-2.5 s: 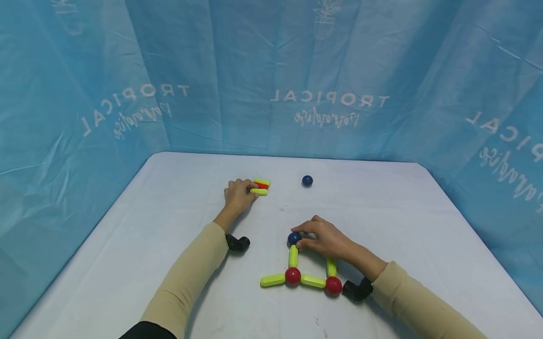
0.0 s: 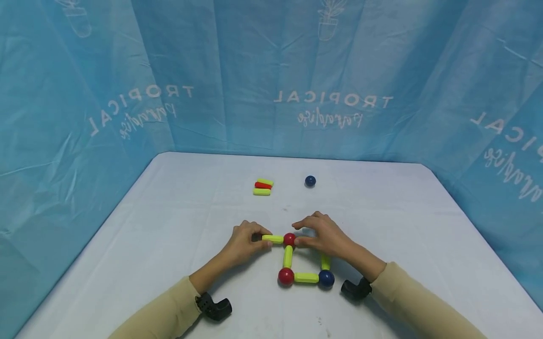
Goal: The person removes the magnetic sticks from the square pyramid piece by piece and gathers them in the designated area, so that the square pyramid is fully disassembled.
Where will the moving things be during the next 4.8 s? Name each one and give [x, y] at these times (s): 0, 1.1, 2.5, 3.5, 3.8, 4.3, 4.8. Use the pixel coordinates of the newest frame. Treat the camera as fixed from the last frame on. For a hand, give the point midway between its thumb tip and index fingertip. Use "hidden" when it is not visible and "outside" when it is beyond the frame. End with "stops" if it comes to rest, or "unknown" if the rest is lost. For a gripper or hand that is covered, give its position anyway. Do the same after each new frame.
yellow magnetic stick: [272, 239] [260, 211] [262, 193] stops
red magnetic ball: [286, 277] [286, 277] [286, 277] [289, 279] [285, 276] [271, 258] [269, 251]
yellow magnetic stick: [288, 257] [288, 257] [288, 257] [288, 257] [287, 255] [284, 247] [285, 242]
yellow magnetic stick: [326, 262] [326, 262] [326, 262] [326, 262] [326, 262] [333, 246] hidden
yellow magnetic stick: [306, 278] [306, 278] [306, 278] [308, 277] [311, 279] [325, 277] [329, 279]
left hand: [266, 239] [256, 211] [261, 200] [289, 278] [285, 276] [268, 258] [265, 251]
right hand: [288, 235] [283, 240] [299, 259] [298, 278] [301, 279] [315, 278] [305, 258]

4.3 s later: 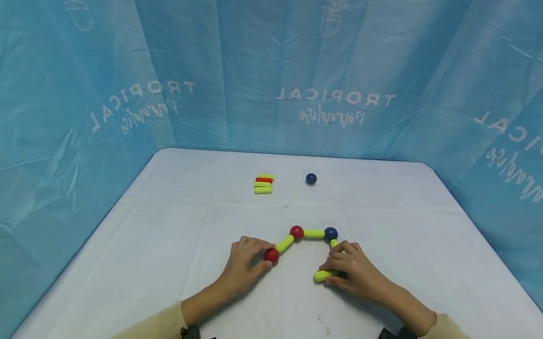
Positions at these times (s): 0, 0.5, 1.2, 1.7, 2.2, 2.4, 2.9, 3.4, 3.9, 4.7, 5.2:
red magnetic ball: [271, 255] [270, 248] [269, 249] [272, 242] [275, 240] [275, 242] [262, 217] [291, 180] stops
yellow magnetic stick: [284, 244] [285, 240] [285, 240] [289, 239] [292, 239] [293, 240] [300, 238] stops
red magnetic ball: [296, 233] [298, 231] [298, 233] [305, 237] [307, 239] [308, 239] [316, 238] stops
yellow magnetic stick: [314, 234] [315, 232] hidden hidden hidden hidden hidden hidden hidden [329, 240] [328, 241]
blue magnetic ball: [331, 234] [332, 233] [334, 233] [344, 243] [351, 245] [351, 245] [351, 245] [351, 245] [351, 245] hidden hidden
yellow magnetic stick: [325, 275] [329, 276] [329, 276] [330, 284] [342, 285] stops
left hand: [269, 255] [265, 248] [267, 248] [272, 240] [276, 240] [275, 241] [262, 215] [287, 179] stops
right hand: [315, 275] [305, 255] [281, 236] [286, 239] [289, 240] [289, 241] [297, 240] [295, 240] [294, 240] [307, 240] [308, 240]

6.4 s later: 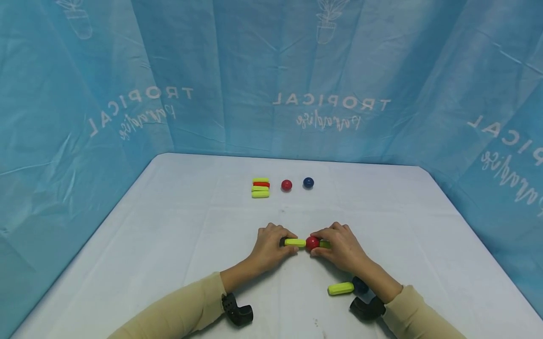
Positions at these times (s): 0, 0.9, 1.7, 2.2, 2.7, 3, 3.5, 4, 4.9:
yellow magnetic stick: [294, 242] [244, 192] [232, 182] stops
red magnetic ball: [312, 243] [311, 244] [312, 244] [312, 244] [305, 245] [293, 247] [284, 251] [282, 252] [283, 215]
yellow magnetic stick: [325, 244] [325, 244] [325, 245] [330, 245] [323, 246] [310, 247] [303, 251] [301, 252] [312, 250]
blue magnetic ball: hidden hidden hidden [347, 246] [341, 246] [328, 247] [320, 250] [319, 251] [331, 251]
yellow magnetic stick: hidden hidden hidden [353, 267] [348, 267] [334, 268] [327, 272] [326, 273] [336, 273]
blue magnetic ball: [360, 285] [360, 285] [360, 285] [360, 285] [354, 283] [341, 285] [335, 289] [333, 290] [341, 291]
yellow magnetic stick: [340, 288] [340, 288] [340, 288] [340, 288] [335, 288] [321, 291] [314, 296] [313, 297] [321, 294]
left hand: [292, 243] [242, 192] [229, 182] [228, 182] [228, 178] [246, 198] [283, 250] [283, 253] [281, 213]
right hand: [305, 244] [304, 244] [306, 243] [330, 245] [322, 247] [309, 248] [301, 252] [299, 252] [311, 251]

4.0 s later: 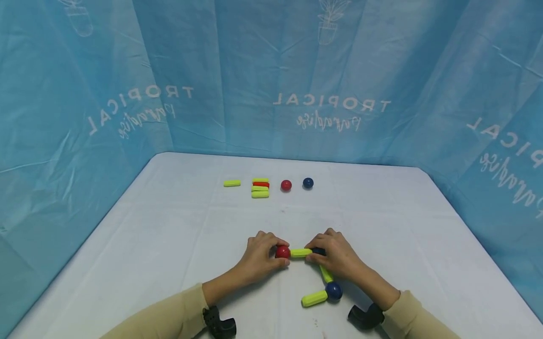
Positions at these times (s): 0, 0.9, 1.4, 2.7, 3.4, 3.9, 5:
red magnetic ball: [283, 252] [283, 216] [300, 194] stops
yellow magnetic stick: [301, 252] [313, 250] [312, 251] [311, 253] [303, 254] [302, 253] [239, 199]
blue magnetic ball: [319, 251] [331, 251] [330, 252] [330, 252] [321, 252] stops
left hand: [283, 253] [282, 214] [296, 192] [296, 189] [286, 248] [296, 252] [235, 199]
right hand: [299, 253] [311, 252] [310, 252] [320, 250] [313, 248] stops

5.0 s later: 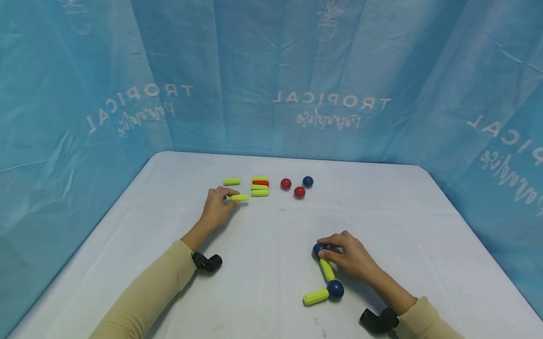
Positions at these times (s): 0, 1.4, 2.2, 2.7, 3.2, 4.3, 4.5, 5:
yellow magnetic stick: [238, 198] [231, 187] stops
blue magnetic ball: [320, 250] [315, 253] [290, 261] [289, 261] [290, 261] [281, 196] [285, 194] [286, 192]
yellow magnetic stick: [327, 269] [324, 270] [310, 262] [310, 261] [310, 262] [319, 260] [318, 260] [311, 263]
blue magnetic ball: [335, 289] [338, 292] [328, 262] [327, 261] [328, 261] [338, 260] [336, 260] [329, 263]
yellow magnetic stick: [316, 297] [320, 303] [333, 289] [334, 288] [335, 287] [344, 285] [342, 285] [336, 288]
left hand: [235, 197] [226, 187] [282, 237] [291, 261] [291, 262] [279, 196] [281, 192] [282, 191]
right hand: [312, 248] [317, 268] [300, 261] [302, 261] [304, 263] [314, 260] [313, 260] [307, 262]

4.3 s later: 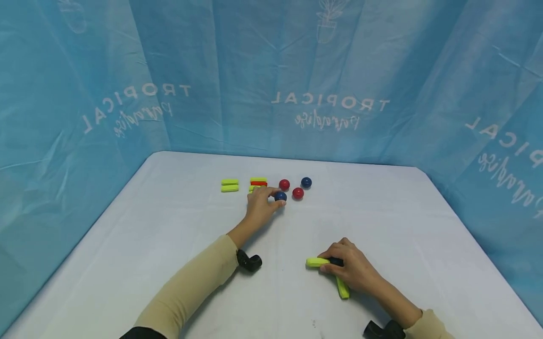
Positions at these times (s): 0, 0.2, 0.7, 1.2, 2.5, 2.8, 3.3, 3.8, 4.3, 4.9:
yellow magnetic stick: [317, 262] [316, 262] [310, 264] [309, 265] [310, 264] [310, 264] [310, 264] [264, 229] [230, 194] [230, 193]
left hand: [278, 197] [279, 193] [281, 192] [280, 192] [296, 263] [304, 264] [304, 264] [259, 228] [226, 194] [225, 193]
right hand: [312, 262] [311, 262] [305, 264] [315, 262] [317, 262] [318, 261] [317, 262] [318, 262] [317, 261] [325, 261]

